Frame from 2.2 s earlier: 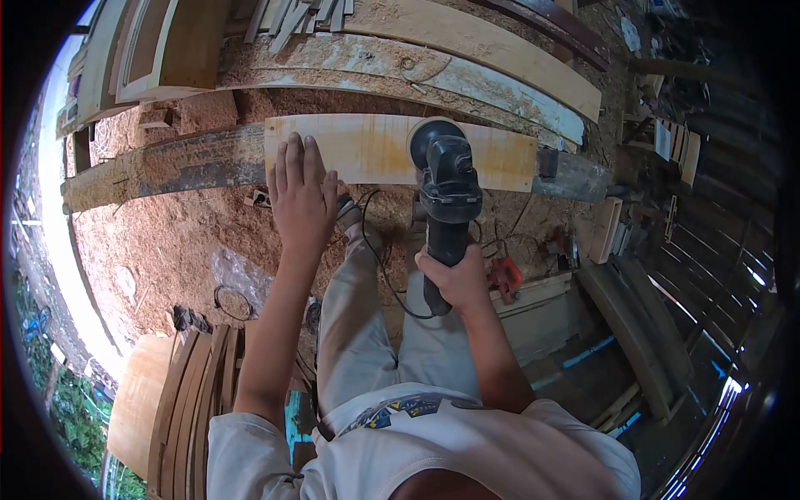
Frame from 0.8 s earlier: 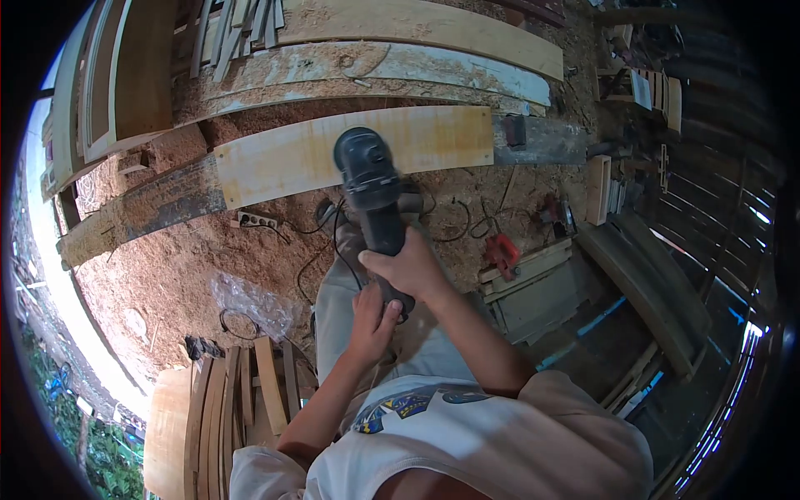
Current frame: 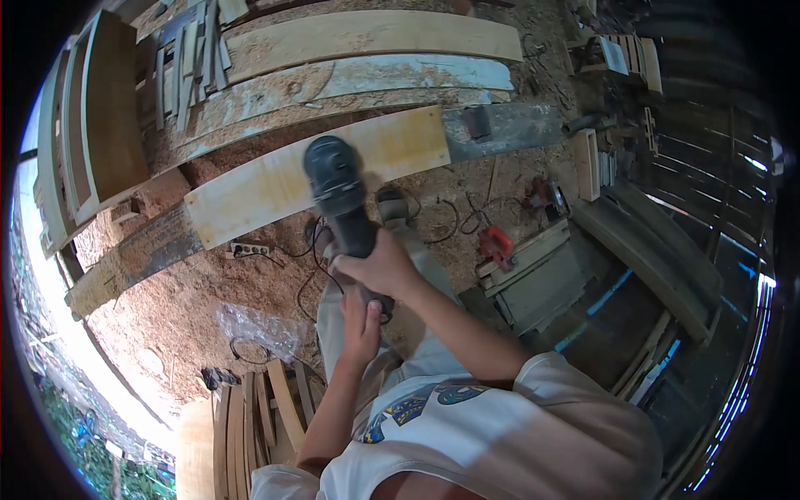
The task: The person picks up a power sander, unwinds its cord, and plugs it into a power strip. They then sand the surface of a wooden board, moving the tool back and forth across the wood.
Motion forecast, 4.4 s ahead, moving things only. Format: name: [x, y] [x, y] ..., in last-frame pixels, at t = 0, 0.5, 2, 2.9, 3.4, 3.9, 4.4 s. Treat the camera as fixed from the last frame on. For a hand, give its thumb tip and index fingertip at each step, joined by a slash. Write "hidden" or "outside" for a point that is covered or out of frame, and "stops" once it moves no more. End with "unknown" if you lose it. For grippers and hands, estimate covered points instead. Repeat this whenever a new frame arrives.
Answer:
black corded power sander: [344, 210] [501, 187] [432, 199] [454, 197] [435, 204] [434, 202] [438, 207]
left hand: [378, 304]/[372, 287] [434, 267]/[425, 241] [305, 162]/[297, 127] [283, 153]/[266, 159] [303, 154]/[287, 150] [311, 211]/[292, 137] [311, 225]/[290, 183]
right hand: [342, 261]/[353, 248] [475, 236]/[481, 230] [413, 253]/[421, 232] [430, 259]/[439, 241] [417, 261]/[426, 249] [417, 259]/[427, 243] [430, 263]/[438, 252]

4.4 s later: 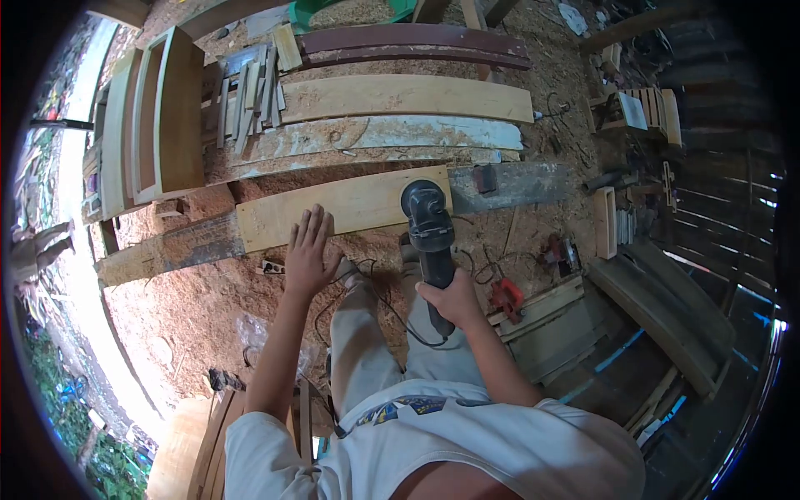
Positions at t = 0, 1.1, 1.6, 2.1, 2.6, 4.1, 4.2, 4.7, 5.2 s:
black corded power sander: [431, 244] [343, 253] [337, 247] [343, 250] [351, 240] [381, 225] [395, 240] [421, 236] [420, 226]
left hand: [334, 247]/[322, 211] [244, 242]/[231, 223] [334, 324]/[338, 316] [357, 321]/[358, 309] [367, 311]/[368, 305] [402, 298]/[397, 291] [409, 310]/[403, 301] [435, 307]/[425, 297] [439, 301]/[433, 292]
right hand: [419, 286]/[429, 279] [331, 295]/[346, 286] [319, 285]/[331, 284] [336, 285]/[346, 282] [346, 278]/[356, 277] [372, 264]/[382, 266] [381, 274]/[390, 278] [408, 270]/[417, 272] [415, 266]/[424, 264]

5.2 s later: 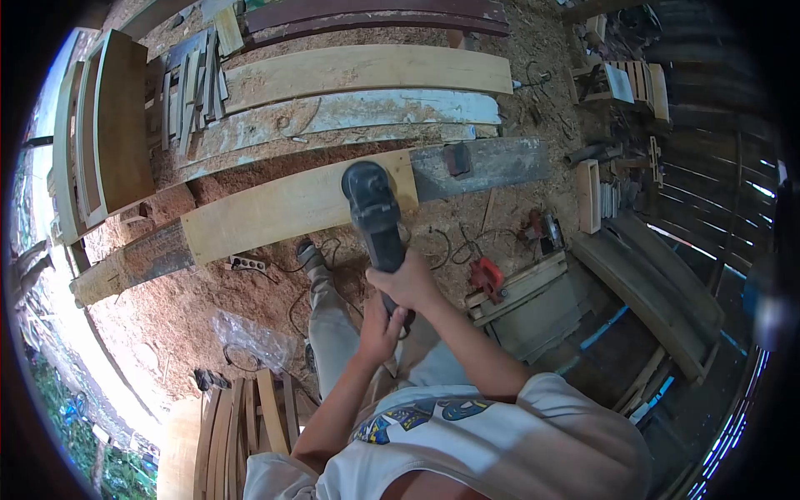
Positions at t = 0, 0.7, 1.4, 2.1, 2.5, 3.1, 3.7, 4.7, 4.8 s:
black corded power sander: [379, 225] [387, 249] [354, 232] [303, 245] [295, 265] [261, 237] [256, 270] [226, 261] [220, 250]
left hand: [404, 312]/[398, 299] [416, 322]/[406, 308] [375, 317]/[369, 308] [330, 328]/[327, 313] [323, 342]/[322, 326] [290, 327]/[286, 313] [285, 346]/[285, 329] [258, 339]/[258, 323] [256, 331]/[255, 316]
right hand: [373, 275]/[386, 270] [383, 286]/[392, 281] [342, 277]/[353, 278] [295, 293]/[308, 287] [285, 308]/[299, 297] [251, 291]/[265, 287] [246, 312]/[256, 306] [221, 307]/[233, 300] [216, 298]/[229, 293]

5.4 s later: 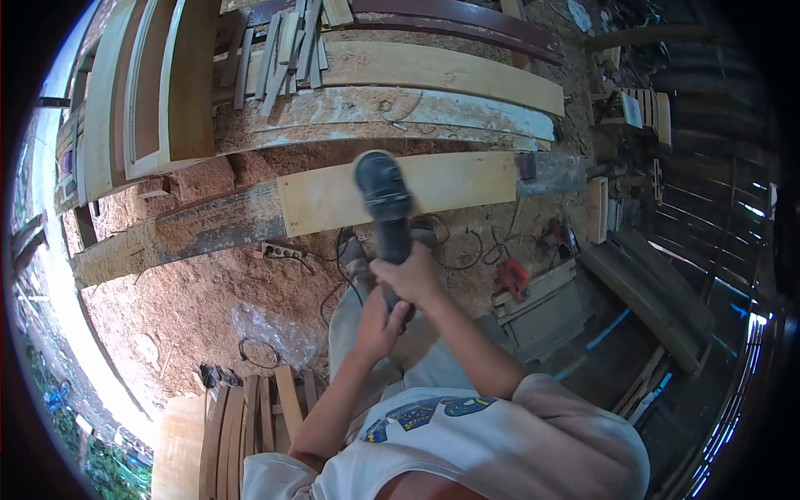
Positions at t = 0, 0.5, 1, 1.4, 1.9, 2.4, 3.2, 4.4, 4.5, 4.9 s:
black corded power sander: [390, 216] [387, 215] [409, 212] [498, 203] [505, 210] [500, 229] [458, 239] [407, 247] [430, 244] [359, 255]
left hand: [404, 304]/[397, 292] [420, 295]/[411, 287] [447, 289]/[439, 280] [506, 276]/[496, 267] [509, 283]/[499, 275] [506, 299]/[497, 288] [486, 308]/[477, 299] [422, 328]/[415, 321] [432, 327]/[424, 322] [384, 333]/[380, 326]
right hand: [374, 264]/[383, 260] [385, 262]/[394, 257] [418, 256]/[425, 249] [485, 241]/[485, 242] [492, 252]/[490, 253] [492, 269]/[492, 264] [469, 282]/[471, 271] [392, 295]/[400, 293] [406, 291]/[412, 291] [352, 301]/[360, 298]

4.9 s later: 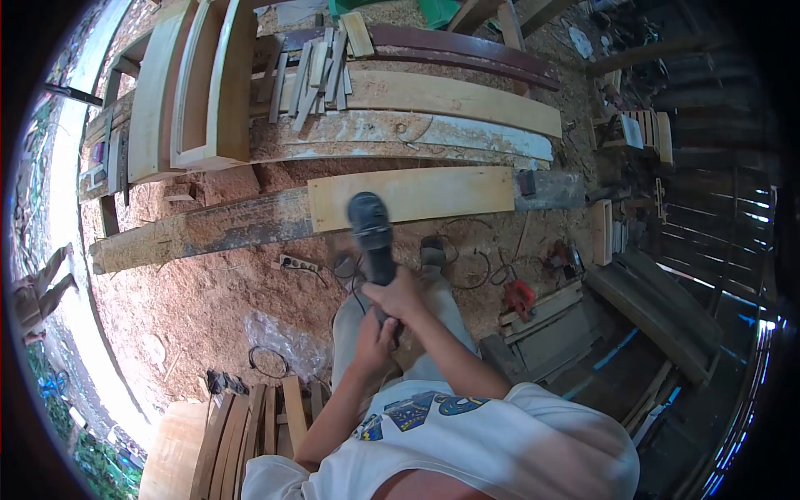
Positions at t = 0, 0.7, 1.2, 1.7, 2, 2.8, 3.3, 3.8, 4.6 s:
black corded power sander: [376, 246] [399, 242] [395, 233] [386, 228] [364, 223] [429, 207] [482, 207] [512, 207] [549, 216]
left hand: [394, 316]/[391, 312] [400, 320]/[398, 313] [396, 310]/[394, 308] [389, 303]/[387, 298] [380, 300]/[380, 297] [434, 281]/[431, 277] [479, 276]/[474, 271] [506, 273]/[499, 267] [530, 305]/[523, 279]
right hand: [368, 286]/[375, 285] [378, 283]/[384, 286] [372, 273]/[380, 277] [364, 267]/[374, 270] [354, 266]/[366, 264] [413, 245]/[420, 248] [465, 241]/[468, 243] [496, 242]/[498, 246] [534, 249]/[528, 251]

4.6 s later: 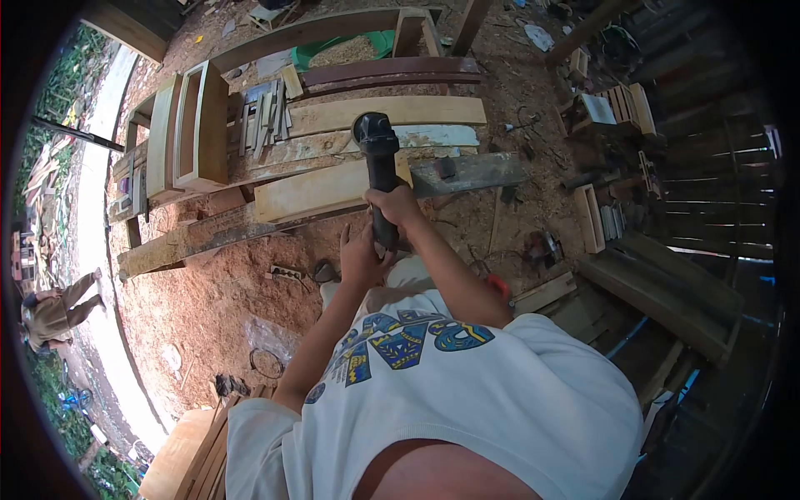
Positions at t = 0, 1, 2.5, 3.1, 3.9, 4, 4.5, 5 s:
black corded power sander: [380, 169] [380, 168] [318, 205] [339, 187] [451, 147] [451, 149] [449, 159] [439, 164]
left hand: [389, 249]/[373, 225] [377, 251]/[370, 229] [291, 284]/[294, 265] [317, 264]/[318, 242] [393, 190]/[386, 155] [397, 189]/[391, 148] [401, 190]/[394, 147] [398, 190]/[393, 159]
right hand: [366, 196]/[370, 200] [362, 188]/[366, 196] [298, 222]/[301, 226] [312, 209]/[317, 213] [430, 166]/[434, 166] [435, 168]/[438, 169] [438, 178]/[441, 177] [429, 185]/[430, 182]

